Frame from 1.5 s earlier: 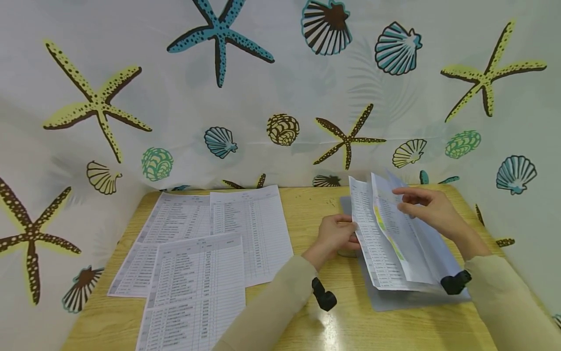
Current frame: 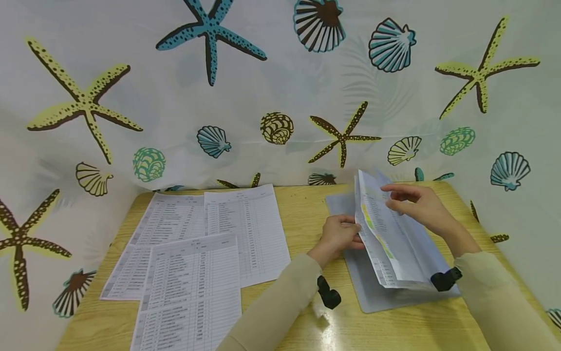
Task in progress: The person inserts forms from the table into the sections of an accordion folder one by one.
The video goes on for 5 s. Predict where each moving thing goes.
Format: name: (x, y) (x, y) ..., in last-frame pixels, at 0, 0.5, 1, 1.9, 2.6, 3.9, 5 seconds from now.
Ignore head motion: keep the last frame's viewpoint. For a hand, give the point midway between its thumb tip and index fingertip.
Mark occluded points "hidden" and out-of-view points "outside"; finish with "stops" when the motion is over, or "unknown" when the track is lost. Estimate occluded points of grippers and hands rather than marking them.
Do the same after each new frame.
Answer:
printed paper form: (371, 239) (371, 239) (353, 247) stops
left hand: (338, 219) (337, 220) (328, 221) (256, 225) (182, 240) (141, 268) (141, 265)

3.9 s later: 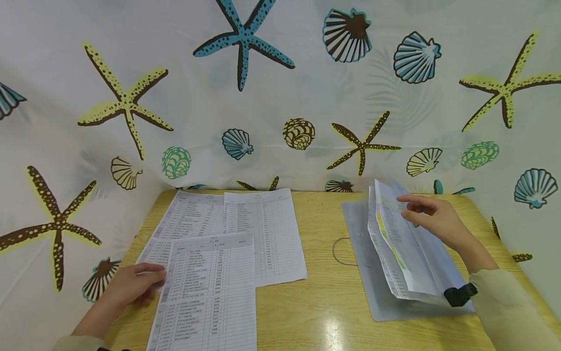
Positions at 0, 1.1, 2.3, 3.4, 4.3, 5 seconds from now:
translucent gray accordion folder: (424, 256) (424, 255) (424, 255) (418, 254) (414, 254) (411, 254)
printed paper form: (208, 296) (203, 292) (223, 283) (266, 273) (294, 264) (311, 256)
left hand: (162, 261) (162, 258) (182, 250) (222, 240) (245, 232) (259, 225)
right hand: (374, 203) (373, 203) (374, 201) (368, 200) (363, 200) (359, 201)

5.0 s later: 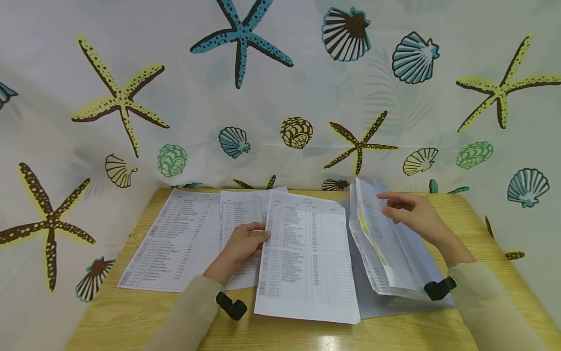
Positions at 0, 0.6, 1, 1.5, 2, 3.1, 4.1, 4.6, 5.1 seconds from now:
printed paper form: (308, 254) (316, 241) (322, 242) (331, 245) (337, 246) (344, 248) (346, 252) stops
left hand: (256, 224) (261, 216) (267, 216) (277, 219) (285, 220) (301, 220) (307, 225) (311, 225) (314, 225)

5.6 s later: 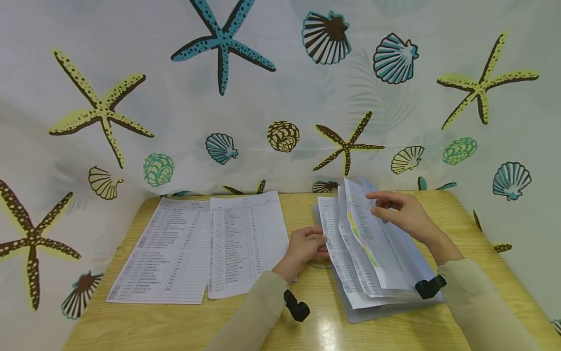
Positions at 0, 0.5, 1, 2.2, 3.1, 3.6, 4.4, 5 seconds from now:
left hand: (307, 229) (310, 229) (312, 228) (314, 228) (287, 224) (257, 220) (218, 221) (199, 226)

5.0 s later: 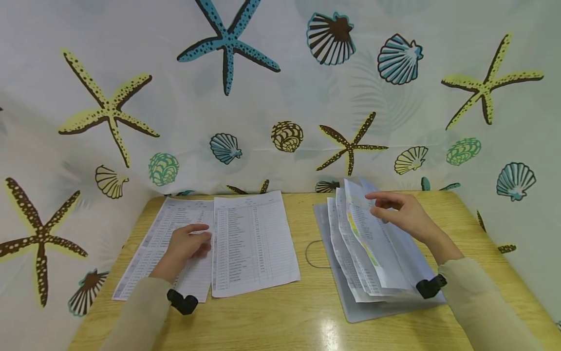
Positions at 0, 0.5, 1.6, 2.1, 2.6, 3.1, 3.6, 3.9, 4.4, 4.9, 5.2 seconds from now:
printed paper form: (252, 242) (253, 241) (255, 238) (256, 236) (271, 243) (279, 247) (286, 252) (291, 251) (299, 246) (307, 248) (314, 252)
left hand: (203, 226) (205, 230) (209, 227) (211, 228) (226, 227) (234, 227) (241, 229) (245, 230) (251, 232) (259, 235) (267, 238)

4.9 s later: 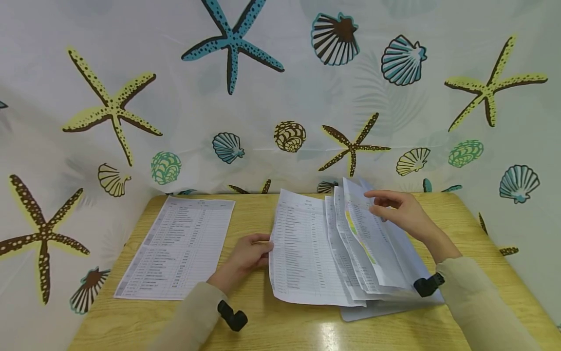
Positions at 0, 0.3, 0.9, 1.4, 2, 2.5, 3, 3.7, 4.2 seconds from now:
printed paper form: (309, 249) (316, 252) (311, 244) (320, 251) (323, 254) (324, 255) (327, 254) (330, 254) (332, 255)
left hand: (261, 235) (268, 238) (266, 235) (277, 238) (288, 239) (291, 238) (297, 239) (302, 240) (303, 240)

